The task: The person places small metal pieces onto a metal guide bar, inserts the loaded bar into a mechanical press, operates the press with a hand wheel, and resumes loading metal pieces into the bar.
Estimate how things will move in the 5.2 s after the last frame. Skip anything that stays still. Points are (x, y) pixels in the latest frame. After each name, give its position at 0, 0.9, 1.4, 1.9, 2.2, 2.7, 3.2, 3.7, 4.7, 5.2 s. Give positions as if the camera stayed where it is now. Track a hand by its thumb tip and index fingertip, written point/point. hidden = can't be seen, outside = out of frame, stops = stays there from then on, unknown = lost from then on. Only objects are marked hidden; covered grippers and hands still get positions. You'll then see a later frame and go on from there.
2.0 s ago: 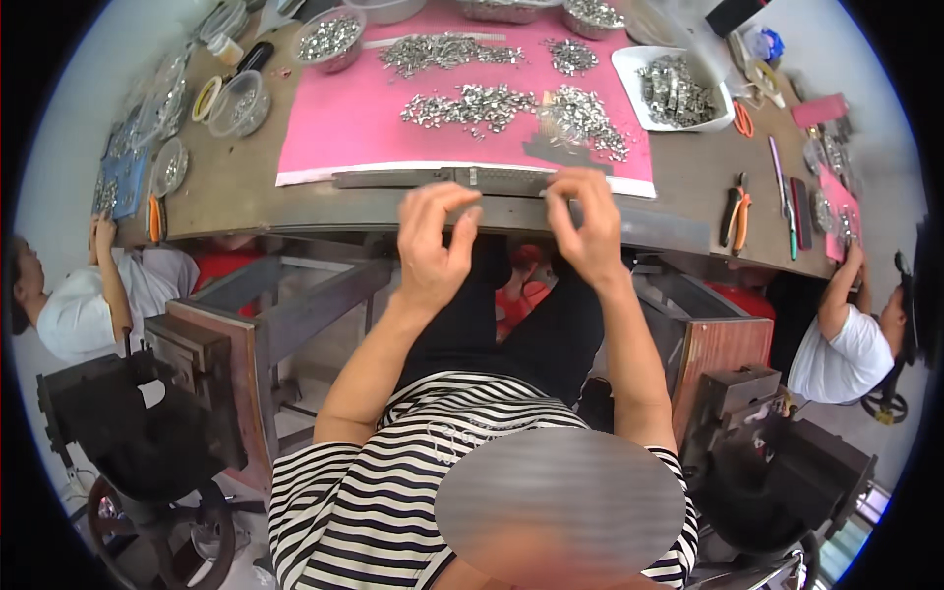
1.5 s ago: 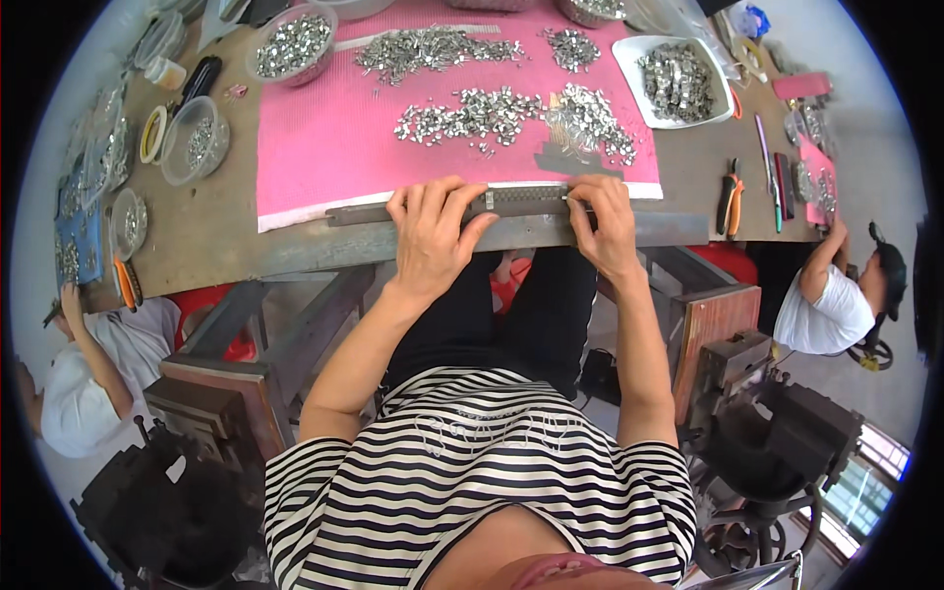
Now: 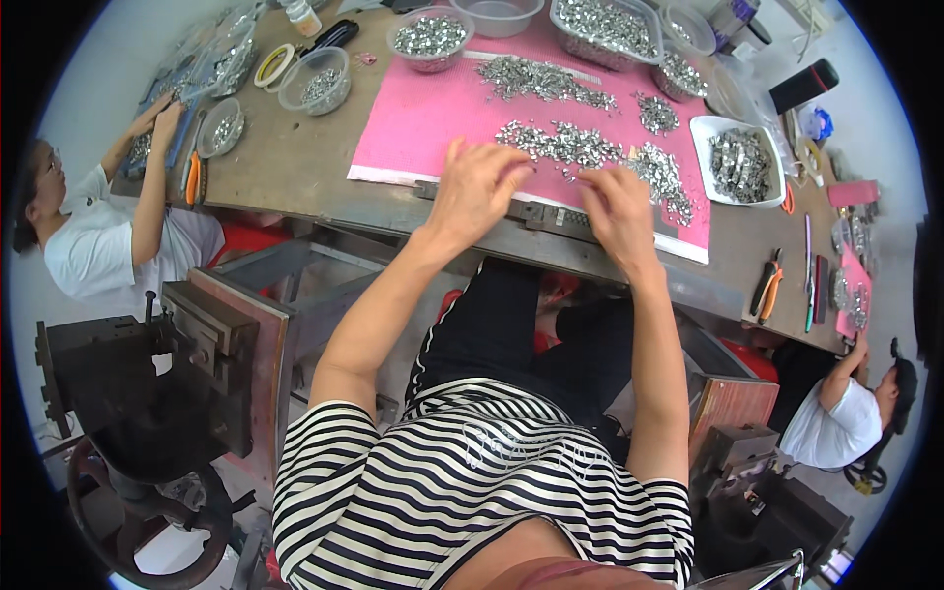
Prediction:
small silver metal piece: hidden (567, 168) (591, 189) (582, 212) (574, 216) hidden hidden hidden hidden hidden
left hand: (529, 180)/(527, 164) (528, 166)/(527, 161) (526, 169)/(528, 164) (554, 206)/(550, 198) (563, 220)/(559, 213) (534, 181)/(533, 143) (513, 171)/(511, 164) (520, 169)/(515, 165) (512, 173)/(510, 170) (509, 172)/(507, 168)
right hand: (587, 190)/(587, 180) (566, 170)/(574, 170) (590, 195)/(599, 194) (588, 215)/(594, 212) (580, 225)/(583, 218) (586, 208)/(585, 199) (546, 168)/(542, 162) (566, 179)/(568, 176) (577, 199)/(575, 192) (554, 171)/(549, 165)

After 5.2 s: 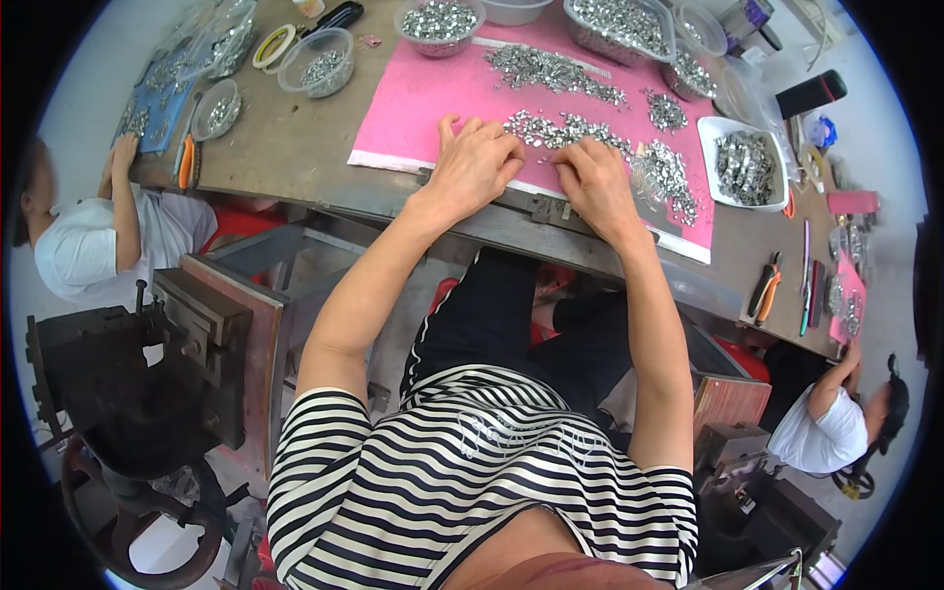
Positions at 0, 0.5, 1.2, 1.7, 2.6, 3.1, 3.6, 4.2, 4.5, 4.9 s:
small silver metal piece: hidden (523, 150) (595, 211) hidden hidden hidden hidden hidden hidden hidden
left hand: (515, 163)/(513, 158) (515, 162)/(512, 161) (583, 217)/(584, 208) (530, 164)/(529, 158) (531, 162)/(528, 159) (540, 170)/(538, 167) (590, 220)/(593, 214) (568, 210)/(568, 203) (555, 191)/(564, 169) outside
right hand: (561, 164)/(557, 157) (548, 158)/(546, 153) (604, 222)/(608, 216) (598, 207)/(596, 198) (554, 157)/(555, 152) (619, 216)/(623, 211) (633, 237)/(632, 229) (606, 565)/(584, 559) outside/(585, 577) outside/(599, 573)

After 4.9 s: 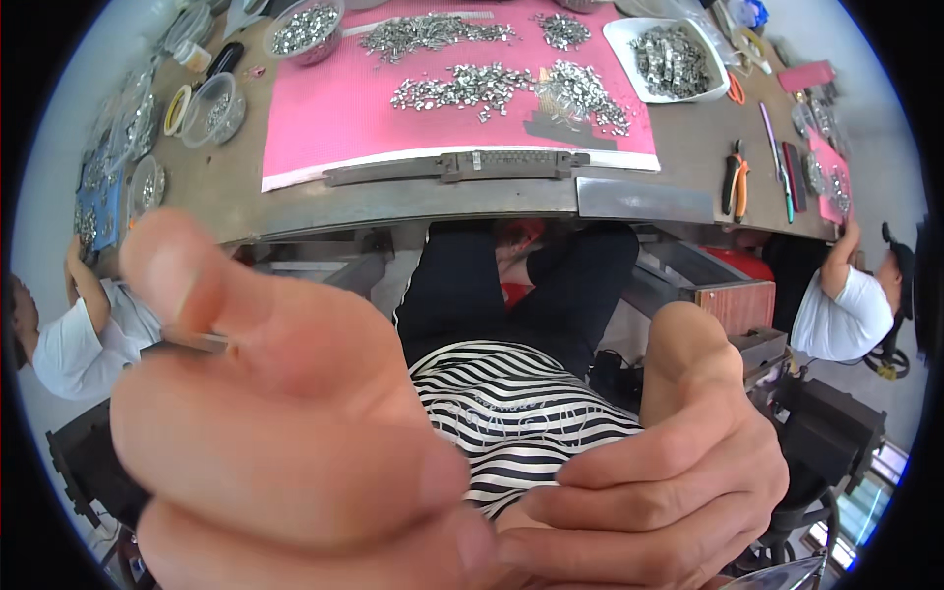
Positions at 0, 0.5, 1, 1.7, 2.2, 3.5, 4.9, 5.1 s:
small silver metal piece: hidden hidden hidden hidden (528, 117) (516, 149) (497, 155) hidden
left hand: outside (283, 552)/outside unknown
right hand: outside/(509, 568) (628, 473)/(601, 475) (541, 112)/(530, 104) (542, 126)/(523, 110) (539, 122)/(532, 113) (523, 151)/(517, 140) (508, 158)/(510, 150) (519, 140)/(516, 130)

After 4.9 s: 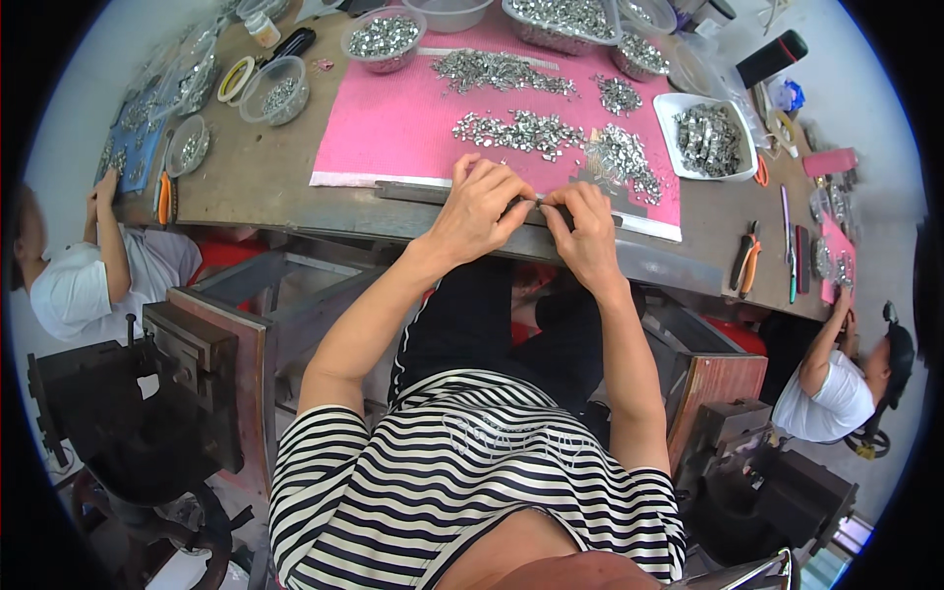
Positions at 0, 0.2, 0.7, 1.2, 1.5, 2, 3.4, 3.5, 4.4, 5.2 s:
small silver metal piece: hidden hidden hidden (556, 161) (564, 168) (561, 168) (573, 175) (569, 199) hidden hidden
left hand: (525, 207)/(524, 197) (531, 194)/(533, 179) (522, 198)/(527, 179) (536, 167)/(532, 160) (540, 204)/(537, 195) (546, 168)/(555, 142) (552, 207)/(549, 198) (552, 212)/(550, 201) (529, 170)/(526, 168) (561, 212)/(558, 206)
right hand: (549, 207)/(553, 200) (562, 192)/(562, 183) (571, 175)/(568, 167) (558, 168)/(563, 161) (567, 174)/(568, 164) (566, 172)/(569, 165) (575, 180)/(578, 179) (573, 196)/(575, 195) (568, 244)/(571, 234) (555, 254)/(559, 247)

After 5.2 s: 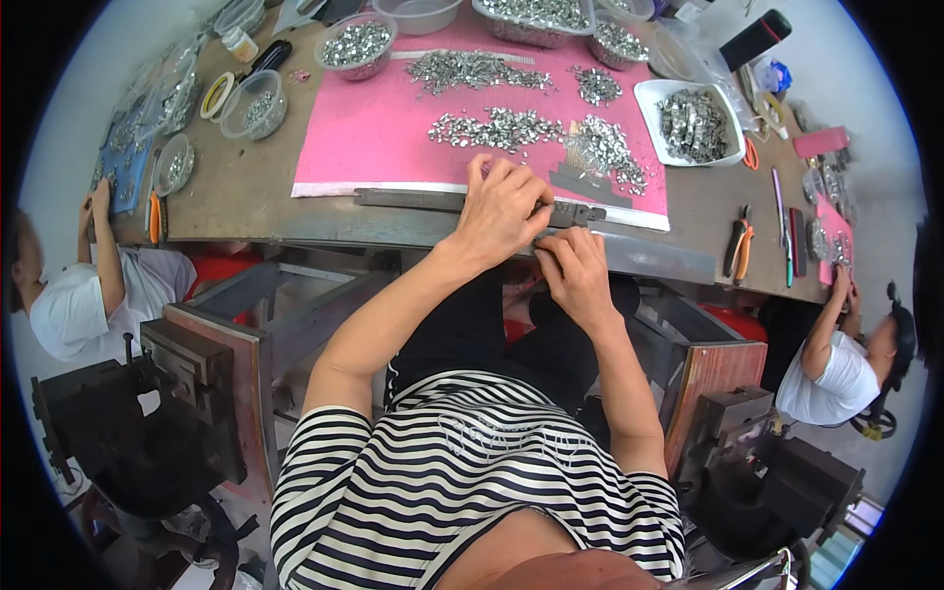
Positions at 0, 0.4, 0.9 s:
left hand: (545, 208)/(541, 202) (518, 175)/(517, 170) (523, 165)/(516, 158)
right hand: (541, 251)/(544, 244) (564, 224)/(569, 218) (564, 198)/(563, 188)

